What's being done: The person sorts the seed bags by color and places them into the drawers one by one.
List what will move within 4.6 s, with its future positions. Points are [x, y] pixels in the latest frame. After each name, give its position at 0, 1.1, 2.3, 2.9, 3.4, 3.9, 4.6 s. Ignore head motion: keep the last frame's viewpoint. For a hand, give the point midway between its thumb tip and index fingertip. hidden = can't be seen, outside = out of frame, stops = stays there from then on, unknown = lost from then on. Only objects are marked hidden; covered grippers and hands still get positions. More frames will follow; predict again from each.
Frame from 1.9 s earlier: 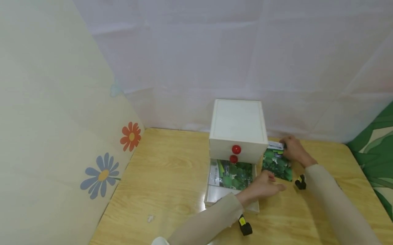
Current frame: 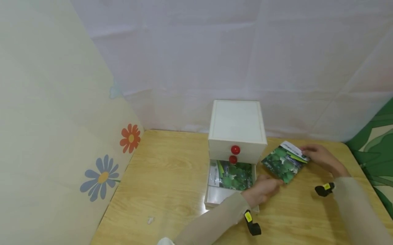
green and white seed bag: [286, 162] [299, 172] [291, 183] [282, 187] [269, 188] [262, 189] [250, 189]
left hand: [285, 185] [289, 183] [268, 189] [258, 189] [246, 188] [239, 191] [228, 191]
right hand: [307, 151] [323, 165] [324, 187] [313, 192] [300, 197] [292, 200] [279, 200]

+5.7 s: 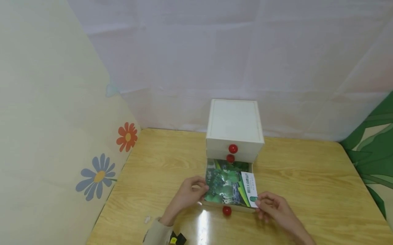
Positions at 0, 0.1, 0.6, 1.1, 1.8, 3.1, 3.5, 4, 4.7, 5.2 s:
left hand: [210, 188] [210, 188] [209, 189] [208, 188] [208, 196] [203, 162] [205, 143] [210, 134] [213, 137] [212, 137]
right hand: [259, 205] [258, 204] [256, 200] [255, 199] [256, 206] [235, 223] [230, 219] [227, 215] [227, 214] [228, 212]

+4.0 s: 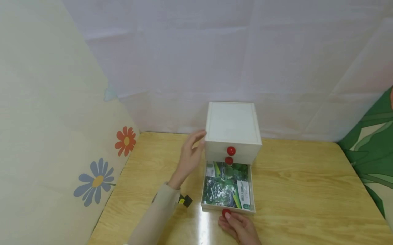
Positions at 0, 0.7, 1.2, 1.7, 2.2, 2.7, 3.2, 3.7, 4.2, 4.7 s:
green and white seed bag: [227, 193] [227, 193] [227, 190] [228, 185] [228, 182] [229, 177] [228, 175] [228, 173] stops
white drawer with red knob: [228, 189] [228, 188] [229, 187] [229, 186] [230, 184] [231, 181] [230, 179] [230, 177] [230, 176] [229, 174]
right hand: [227, 218] [227, 217] [227, 214] [229, 209] [229, 204] [230, 198] [230, 194] [230, 193] [230, 190] [229, 187]

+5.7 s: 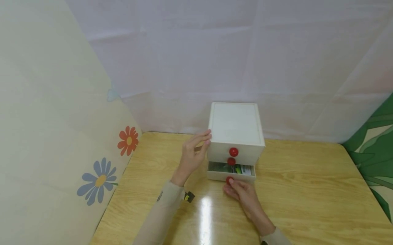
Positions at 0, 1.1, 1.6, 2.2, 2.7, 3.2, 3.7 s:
right hand: [231, 183] [232, 177] [232, 176] [232, 174] [232, 172] stops

